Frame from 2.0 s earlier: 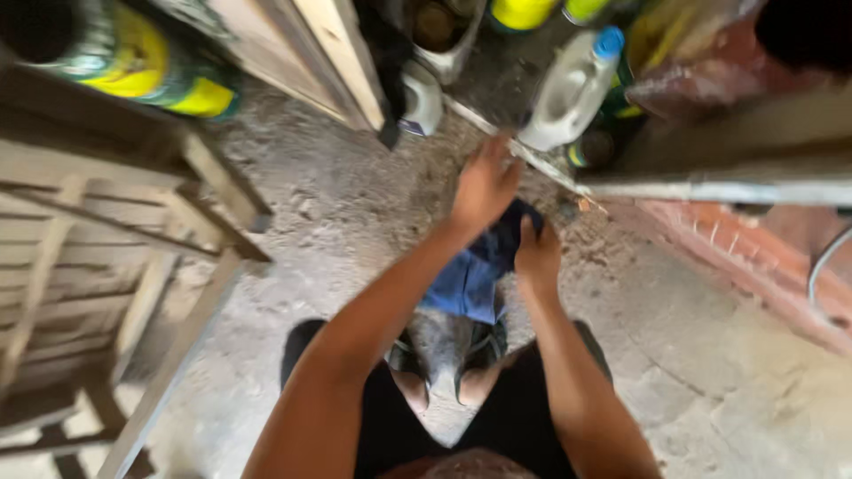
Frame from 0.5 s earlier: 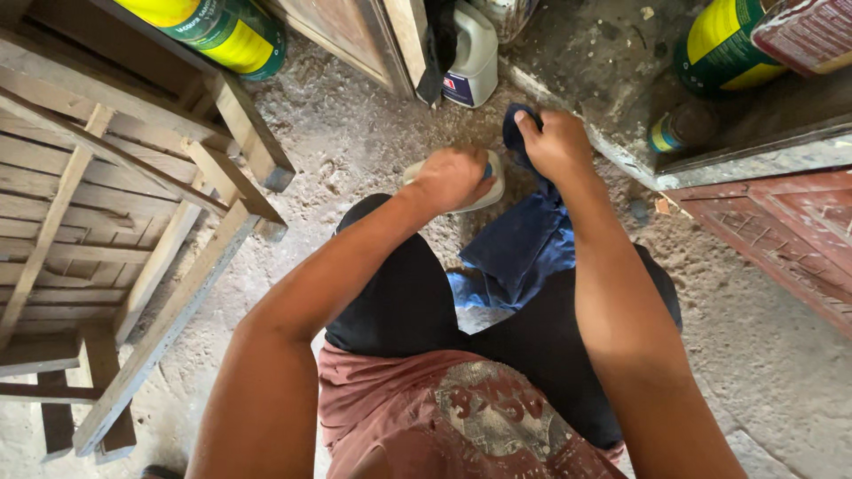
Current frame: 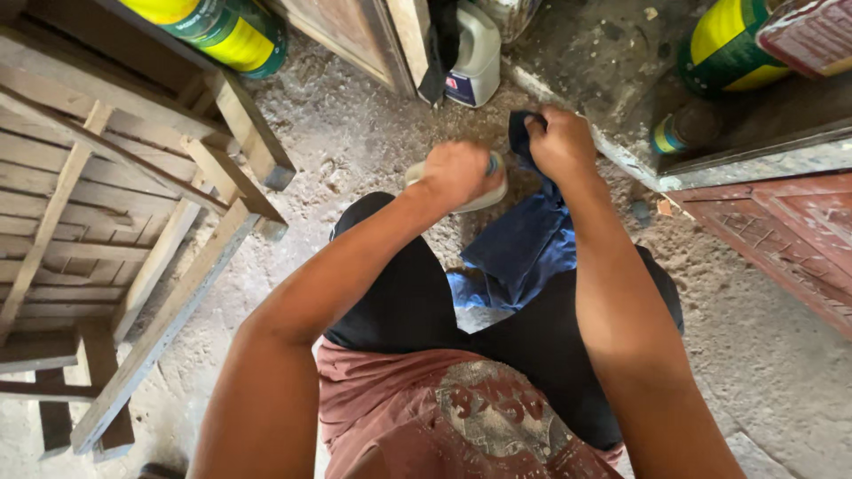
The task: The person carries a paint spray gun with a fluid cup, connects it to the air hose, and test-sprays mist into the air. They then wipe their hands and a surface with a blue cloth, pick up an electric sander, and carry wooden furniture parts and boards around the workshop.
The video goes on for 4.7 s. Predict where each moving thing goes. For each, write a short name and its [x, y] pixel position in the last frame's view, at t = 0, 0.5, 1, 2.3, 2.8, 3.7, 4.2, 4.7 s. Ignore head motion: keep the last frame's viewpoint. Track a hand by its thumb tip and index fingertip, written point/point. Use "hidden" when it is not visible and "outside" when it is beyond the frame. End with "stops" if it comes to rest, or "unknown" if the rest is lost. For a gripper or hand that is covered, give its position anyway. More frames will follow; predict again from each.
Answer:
blue cloth: [522, 242] [512, 255] [508, 258] [506, 250] [522, 242] [534, 241] [553, 221] [514, 248]
white plastic jug with blue cap: [463, 189] [455, 192] [400, 109] [463, 198] [459, 201] [466, 179] [583, 13] [557, 4]
left hand: [495, 176]/[473, 163] [463, 153]/[440, 147] [587, 105]/[587, 97] [474, 187]/[470, 175] [490, 176]/[471, 149] [468, 160]/[466, 144] outside [495, 109]/[537, 99]
right hand: [523, 113]/[533, 114] [466, 151]/[483, 152] [486, 112]/[497, 102] [492, 94]/[504, 108] [531, 85]/[542, 105] [559, 96]/[582, 108] [661, 83]/[653, 83] [520, 99]/[523, 70]

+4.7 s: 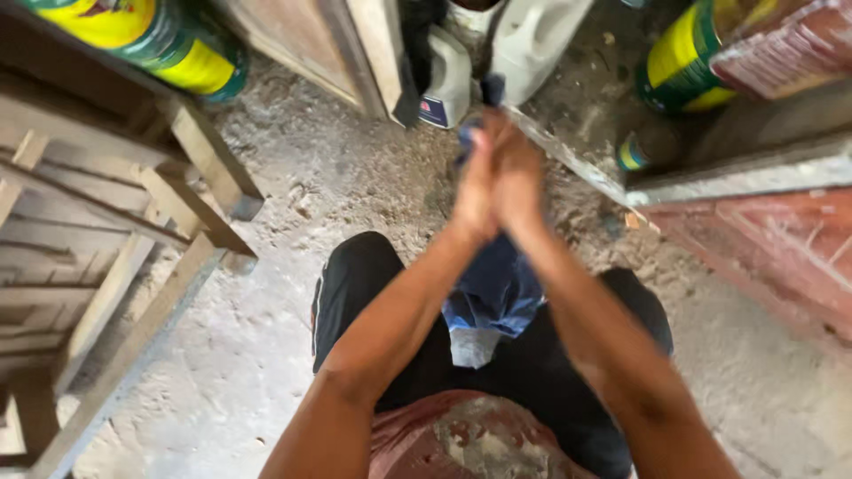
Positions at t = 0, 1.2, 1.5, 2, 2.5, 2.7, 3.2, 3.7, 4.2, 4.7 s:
blue cloth: [495, 273] [467, 259] [516, 151] [480, 253] [498, 251] [497, 248] [478, 209] [487, 266] [488, 276] [487, 274]
left hand: [468, 136]/[508, 125] [391, 116]/[430, 89] [506, 141]/[491, 109] [496, 125]/[486, 97] [483, 115]/[496, 111] [511, 138]/[531, 134] [448, 95]/[469, 97] [535, 173]/[534, 161] [545, 209]/[551, 187] [511, 163]/[509, 174]
right hand: [495, 127]/[495, 99] [459, 125]/[447, 116] [535, 79]/[504, 79] [562, 111]/[467, 128] [655, 98]/[555, 40] [633, 87]/[566, 32] [487, 166]/[498, 129] [479, 171]/[487, 118] [464, 188]/[468, 164] [488, 156]/[500, 118]

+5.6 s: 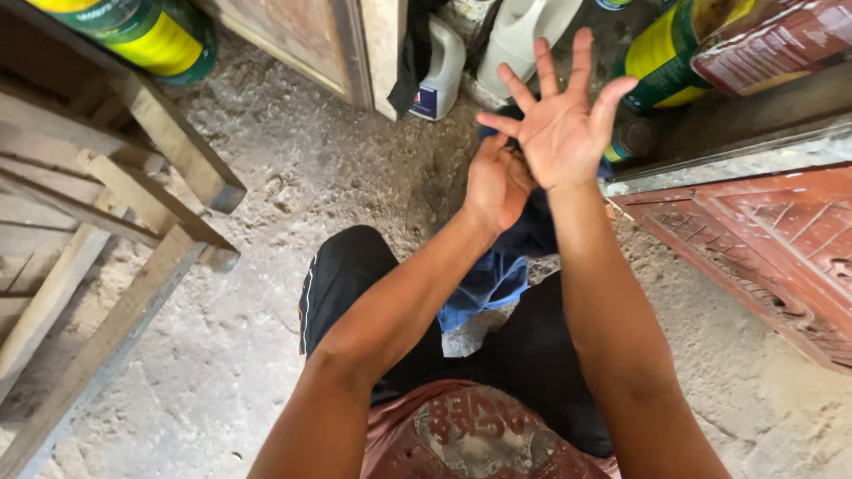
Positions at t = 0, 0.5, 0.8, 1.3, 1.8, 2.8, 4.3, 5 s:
blue cloth: [509, 253] [495, 234] [501, 239] [484, 228] [478, 265] [495, 221] hidden hidden
left hand: [498, 138]/[526, 139] [507, 144]/[532, 150] [500, 135]/[519, 142] [437, 88]/[477, 114] [474, 132]/[487, 112] [471, 105]/[498, 74] unknown
right hand: [634, 86]/[583, 30] [649, 76]/[577, 30] [620, 63]/[588, 21] [486, 88]/[485, 69] [457, 121]/[457, 114] [552, 103]/[554, 87] unknown

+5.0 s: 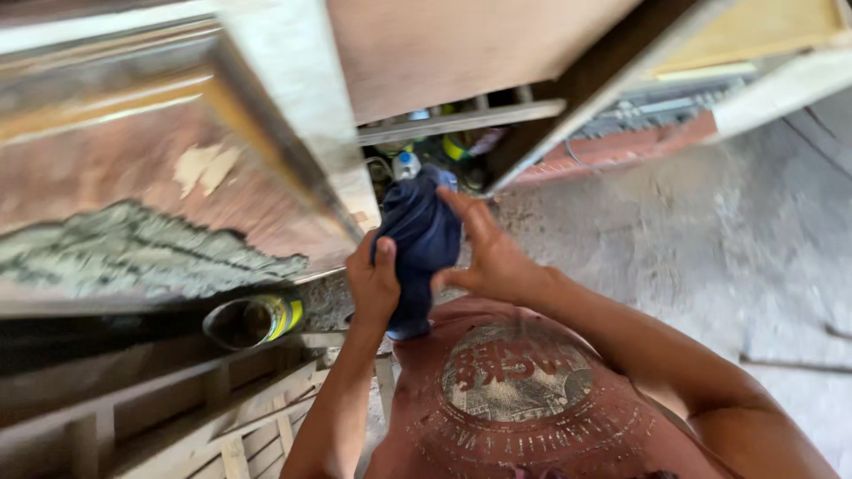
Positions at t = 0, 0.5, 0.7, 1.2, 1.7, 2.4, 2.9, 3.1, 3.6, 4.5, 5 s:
blue cloth: [419, 242] [551, 229] [559, 156] [519, 105] [549, 114] hidden hidden hidden hidden hidden hidden
left hand: [392, 240]/[389, 229] [518, 260]/[486, 209] [544, 215]/[539, 168] [530, 145]/[534, 104] [667, 237]/[667, 237] [848, 271]/outside outside outside outside outside outside
right hand: [431, 277]/[454, 183] [545, 229]/[568, 194] [547, 200]/[572, 154] [613, 245]/[619, 231] [711, 270]/[720, 273] outside outside outside outside outside outside

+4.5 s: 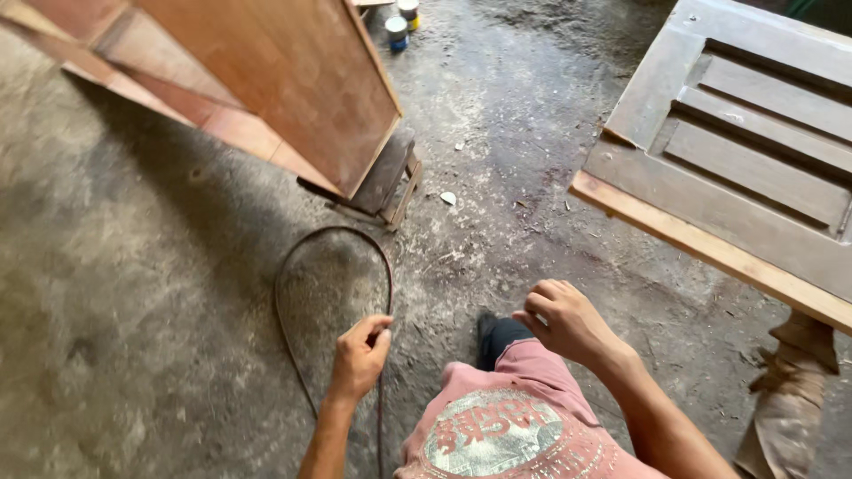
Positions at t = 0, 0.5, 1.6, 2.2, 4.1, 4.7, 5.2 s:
left hand: [386, 331]/[385, 323] [463, 138]/[464, 134] outside outside unknown
right hand: [517, 319]/[534, 317] [524, 138]/[531, 135] outside outside outside outside outside

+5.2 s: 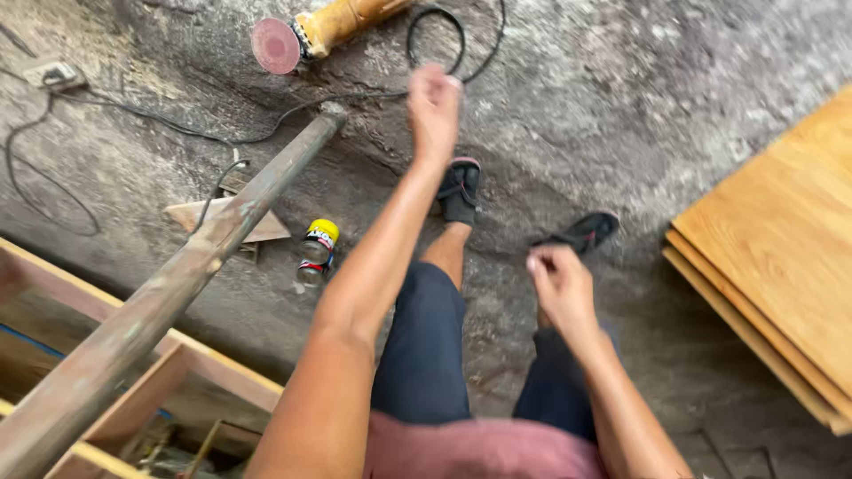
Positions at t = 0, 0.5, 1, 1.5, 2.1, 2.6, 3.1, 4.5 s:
left hand: [451, 49]/[437, 45] [848, 247]/outside unknown
right hand: [527, 253]/[533, 244] [768, 372]/outside outside unknown

